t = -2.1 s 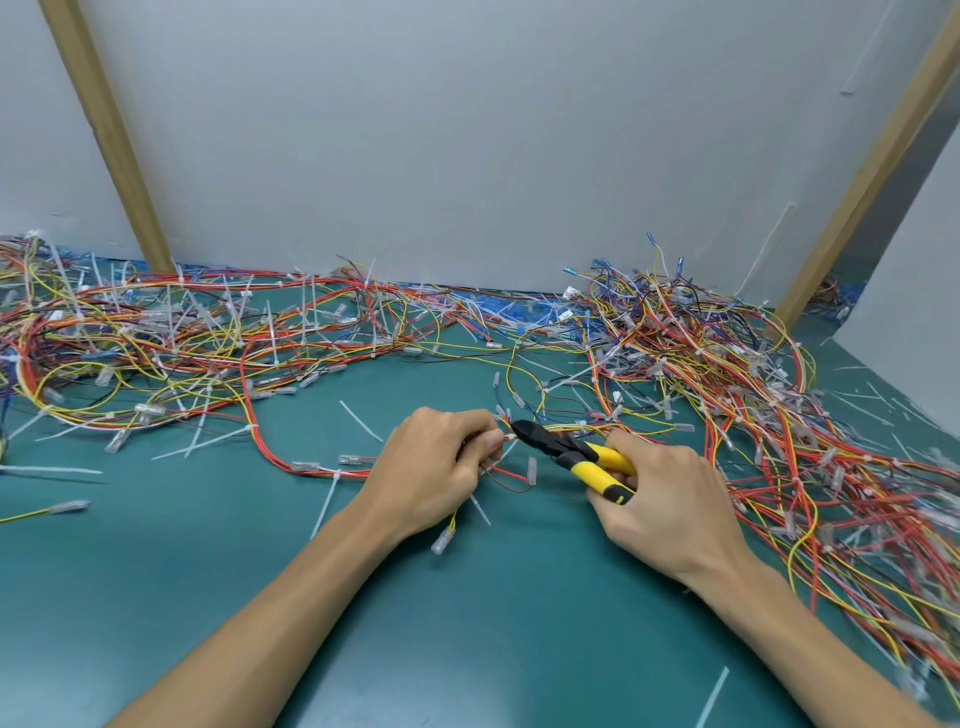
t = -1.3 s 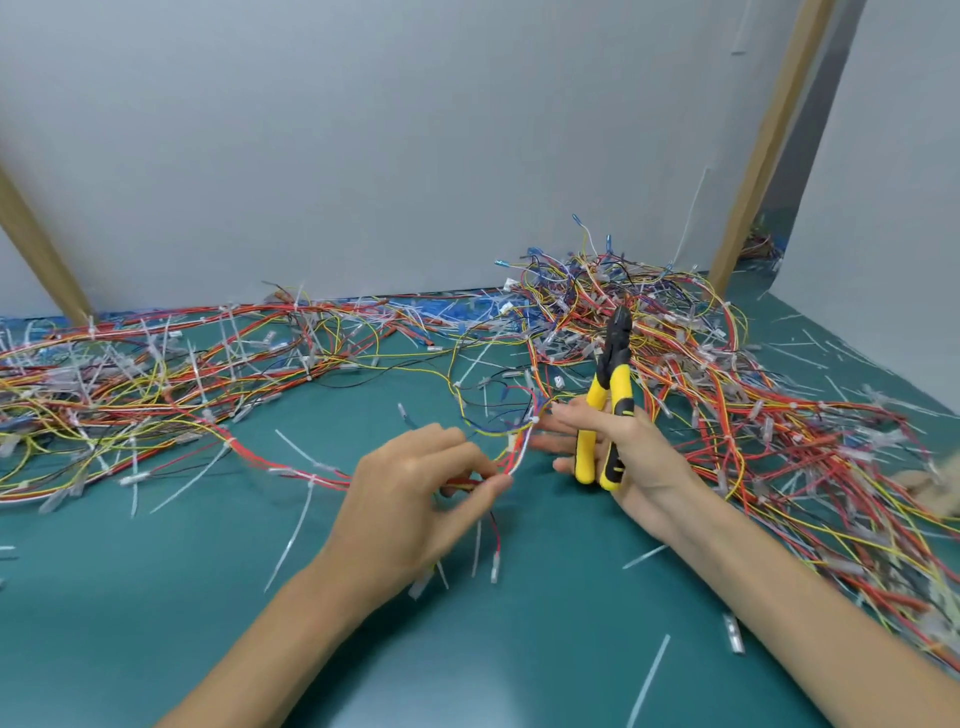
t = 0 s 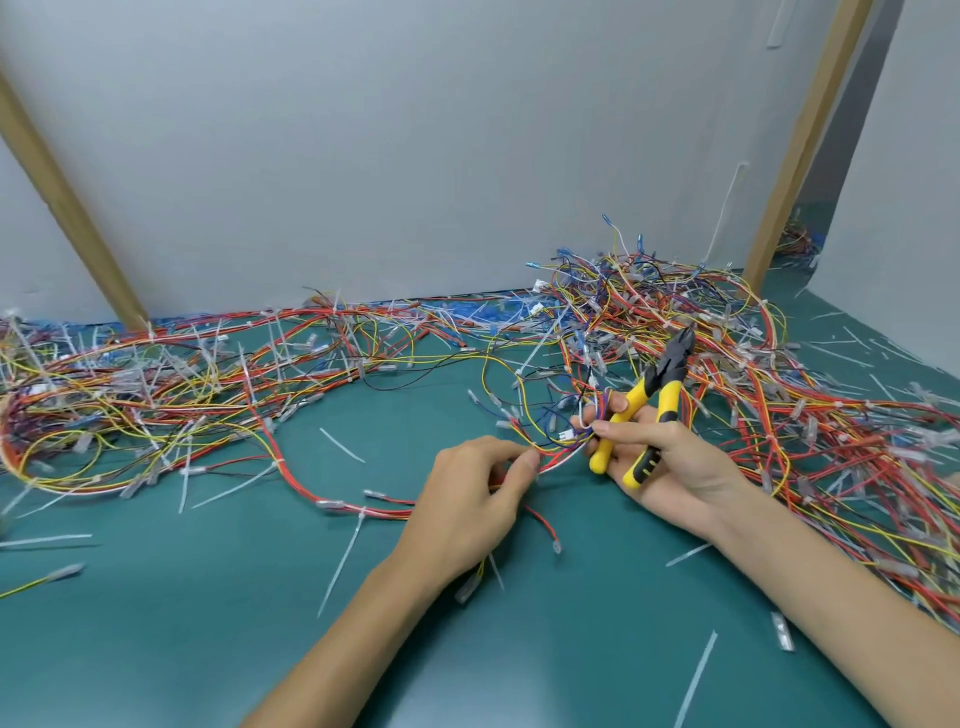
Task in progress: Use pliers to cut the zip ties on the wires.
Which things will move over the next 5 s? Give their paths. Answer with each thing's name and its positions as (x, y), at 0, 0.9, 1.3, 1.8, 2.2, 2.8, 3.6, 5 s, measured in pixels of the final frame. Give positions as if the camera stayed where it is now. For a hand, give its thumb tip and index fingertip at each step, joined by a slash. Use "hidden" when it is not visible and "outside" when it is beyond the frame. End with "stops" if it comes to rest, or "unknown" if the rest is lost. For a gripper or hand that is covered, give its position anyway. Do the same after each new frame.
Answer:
yellow and black pliers: (650, 402) (602, 405) (550, 425) (608, 424) (610, 421) (596, 422) (571, 437) (565, 451)
red and yellow wire harness with zip ties: (477, 492) (469, 450) (414, 431) (447, 449) (405, 447) (424, 449) stops
left hand: (533, 452)/(533, 474) (548, 406)/(527, 398) (458, 408)/(468, 400) (484, 443)/(516, 438) (433, 437)/(465, 417) (456, 459)/(494, 447) (463, 455)/(494, 439) (469, 445)/(484, 448)
right hand: (595, 431)/(619, 409) (553, 405)/(565, 449) (527, 451)/(562, 464) (636, 451)/(627, 406) (642, 456)/(629, 403) (629, 452)/(639, 434) (607, 467)/(593, 419) (617, 480)/(619, 467)

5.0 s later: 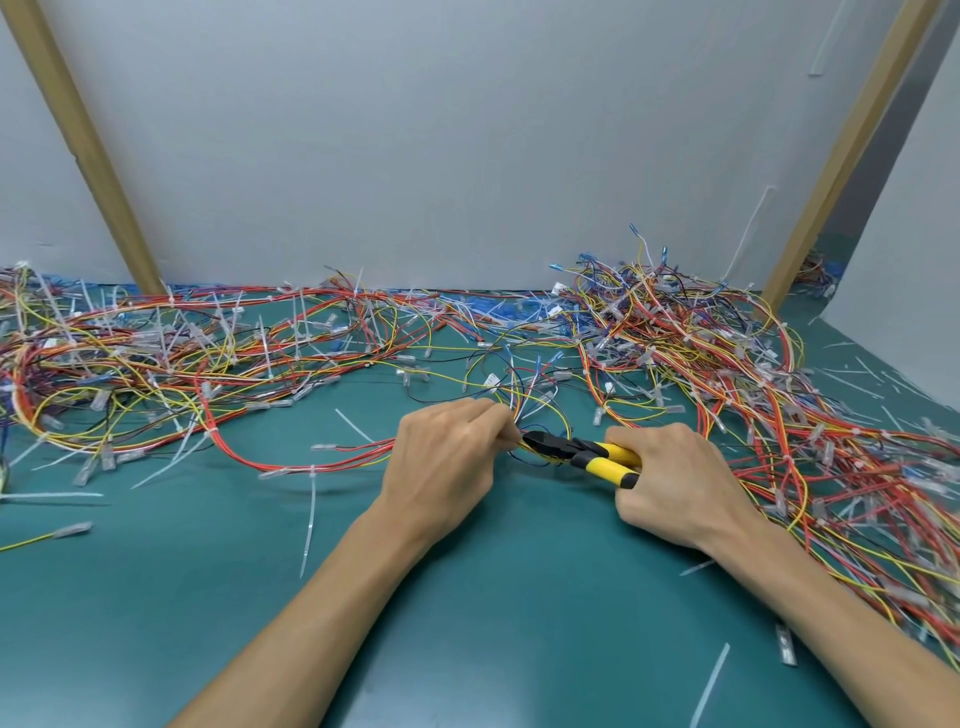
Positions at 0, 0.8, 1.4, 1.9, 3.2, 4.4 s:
yellow and black pliers: (582, 453) (563, 468) (599, 426) (612, 423) (597, 427) (576, 447)
red and yellow wire harness with zip ties: (447, 438) (479, 469) (466, 457) (482, 445) (491, 435) (474, 443)
left hand: (487, 439)/(505, 442) (496, 467)/(564, 438) (522, 442)/(515, 442) (510, 429)/(525, 434) (514, 446)/(507, 428) (497, 416)/(468, 472)
right hand: (633, 486)/(635, 474) (583, 491)/(559, 449) (597, 470)/(579, 438) (602, 477)/(571, 435) (594, 481)/(559, 433) (590, 491)/(546, 452)

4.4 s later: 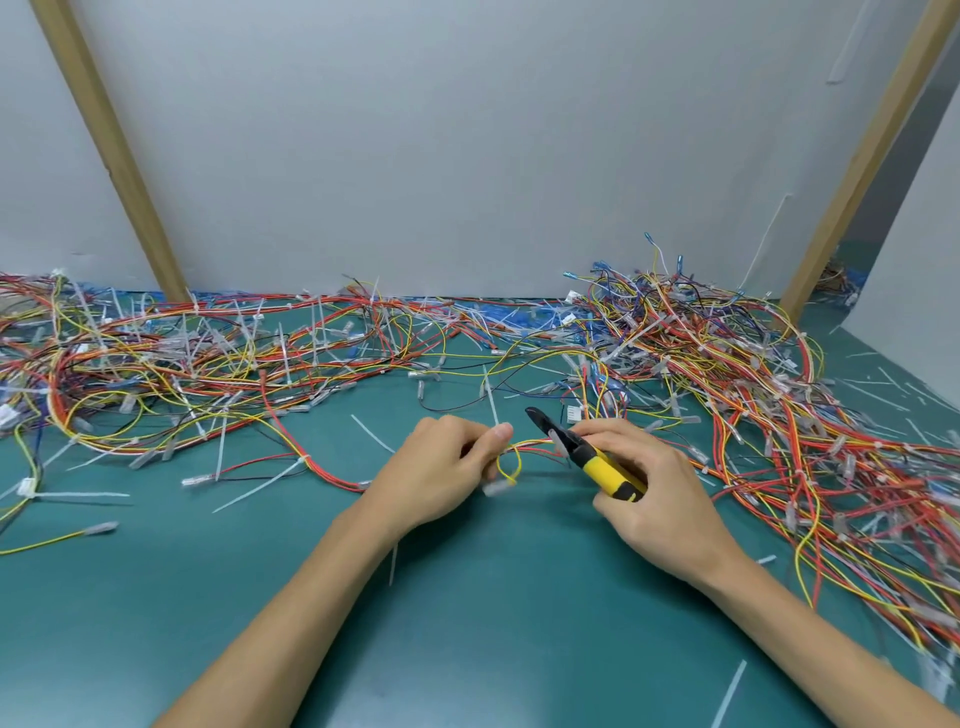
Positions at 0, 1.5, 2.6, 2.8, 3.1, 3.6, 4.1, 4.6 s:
yellow and black pliers: (590, 456) (640, 419) (603, 447) (596, 444) (578, 465) (582, 457) (576, 470) (583, 471)
red and yellow wire harness with zip ties: (487, 450) (485, 425) (473, 430) (467, 426) (478, 430) (488, 434) (489, 440) (492, 444)
left hand: (511, 424)/(481, 479) (497, 406)/(485, 442) (477, 411)/(456, 446) (471, 405)/(449, 438) (493, 410)/(468, 442) (503, 417)/(478, 448) (506, 426)/(483, 456) (511, 430)/(484, 458)
right hand: (604, 500)/(560, 461) (634, 451)/(630, 411) (620, 480)/(625, 448) (613, 481)/(608, 440) (591, 497)/(585, 465) (587, 504)/(600, 455) (586, 504)/(611, 482) (584, 496)/(621, 494)

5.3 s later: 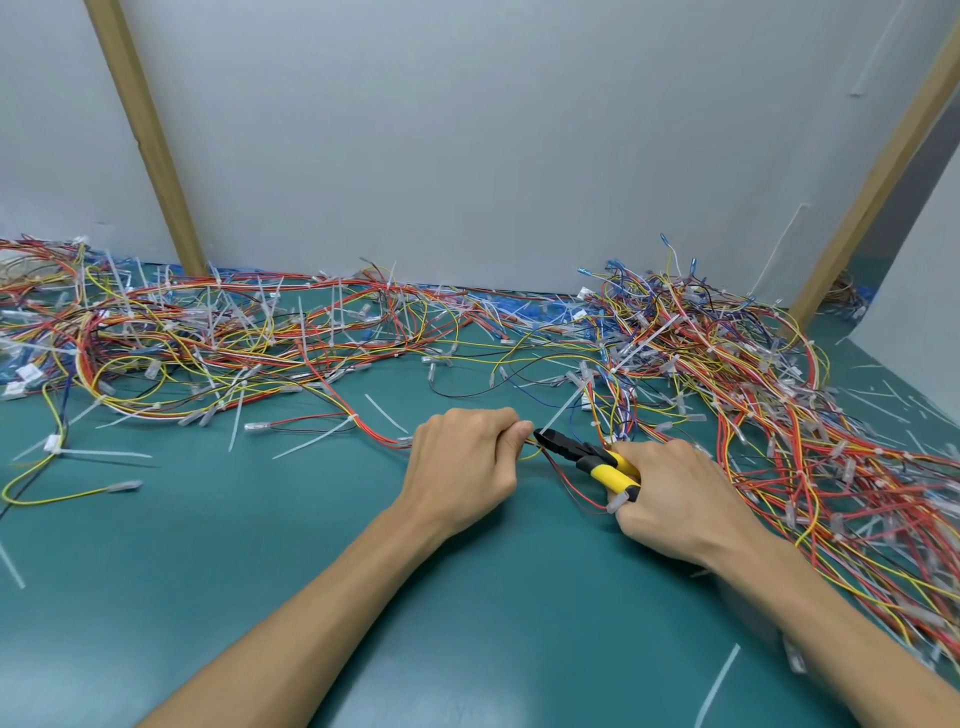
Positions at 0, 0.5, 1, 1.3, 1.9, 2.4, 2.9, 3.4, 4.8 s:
yellow and black pliers: (593, 462) (592, 462) (603, 435) (607, 428) (663, 405) (639, 418) (630, 424) (637, 423) (650, 445)
red and yellow wire harness with zip ties: (506, 434) (507, 433) (531, 444) (549, 453) (579, 425) (568, 435) (560, 453) (565, 440) (584, 457)
left hand: (525, 420)/(501, 449) (525, 418)/(503, 448) (556, 440)/(539, 460) (573, 445)/(560, 458) (531, 425)/(543, 421) (544, 424)/(534, 425) (543, 437)/(521, 452) (539, 426)/(529, 444) (576, 444)/(571, 451)
right hand: (614, 497)/(629, 488) (606, 500)/(626, 489) (569, 454)/(588, 447) (568, 450)/(620, 457) (626, 408)/(656, 436) (612, 428)/(632, 450) (591, 446)/(633, 453) (604, 433)/(649, 451) (584, 467)/(623, 444)

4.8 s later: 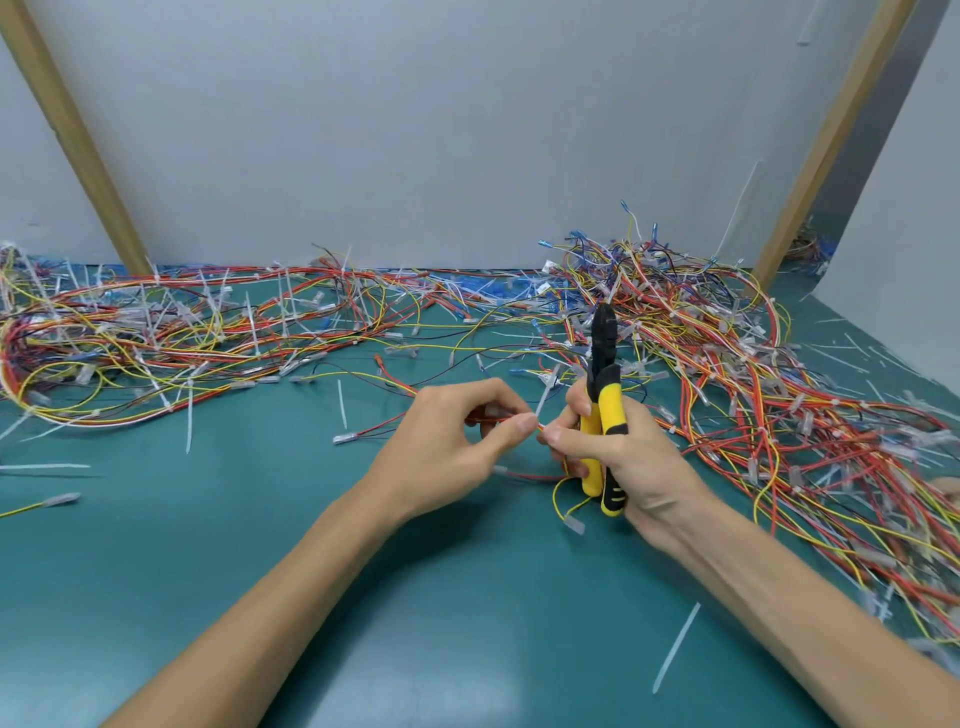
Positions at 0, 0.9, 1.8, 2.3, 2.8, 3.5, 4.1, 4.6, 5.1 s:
yellow and black pliers: (605, 413) (575, 418) (572, 405) (568, 412) (556, 429) (547, 421) (548, 437) (550, 439) (558, 410)
red and yellow wire harness with zip ties: (540, 431) (527, 431) (522, 432) (503, 409) (502, 418) (498, 410) (504, 426) (506, 431) (514, 418)
left hand: (532, 418)/(528, 425) (526, 429)/(523, 436) (497, 427)/(498, 437) (476, 395)/(473, 401) (481, 403)/(476, 408) (471, 402)/(477, 409) (479, 411)/(482, 419) (480, 411)/(482, 418) (498, 408)/(495, 417)
right hand: (540, 441)/(578, 415) (531, 430)/(550, 423) (554, 424)/(566, 416) (583, 450)/(581, 409) (567, 461)/(564, 424) (541, 446)/(565, 420) (527, 456)/(590, 461) (533, 452)/(587, 462) (532, 435)/(571, 439)

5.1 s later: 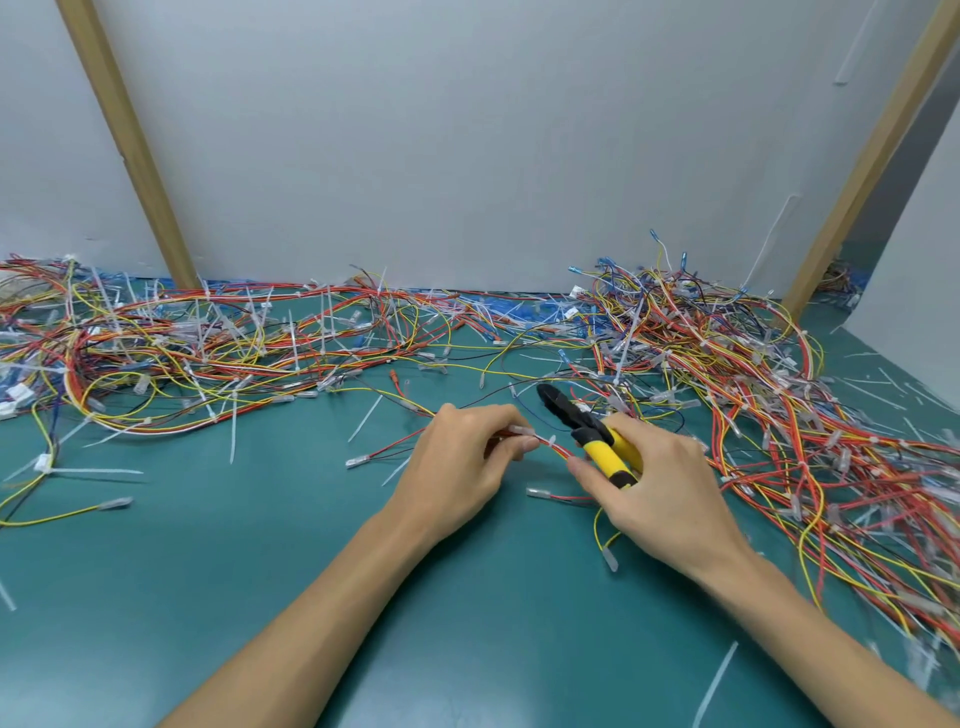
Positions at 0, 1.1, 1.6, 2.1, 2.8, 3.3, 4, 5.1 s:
yellow and black pliers: (593, 437) (634, 417) (632, 419) (627, 422) (616, 431) (616, 434) (576, 467) (504, 402)
red and yellow wire harness with zip ties: (547, 443) (542, 418) (537, 422) (535, 417) (526, 432) (518, 424) (494, 414) (461, 389)
left hand: (532, 432)/(528, 440) (497, 421)/(508, 417) (494, 430)/(499, 428) (494, 415)/(501, 434) (495, 407)/(464, 441) (470, 365)/(457, 365) (483, 391)/(508, 394) (471, 394)/(483, 399)
right hand: (566, 461)/(606, 467) (622, 434)/(633, 427) (620, 436)/(632, 433) (617, 439)/(630, 434) (609, 447)/(620, 442) (606, 450)/(611, 441) (576, 492)/(572, 473) (508, 422)/(522, 395)

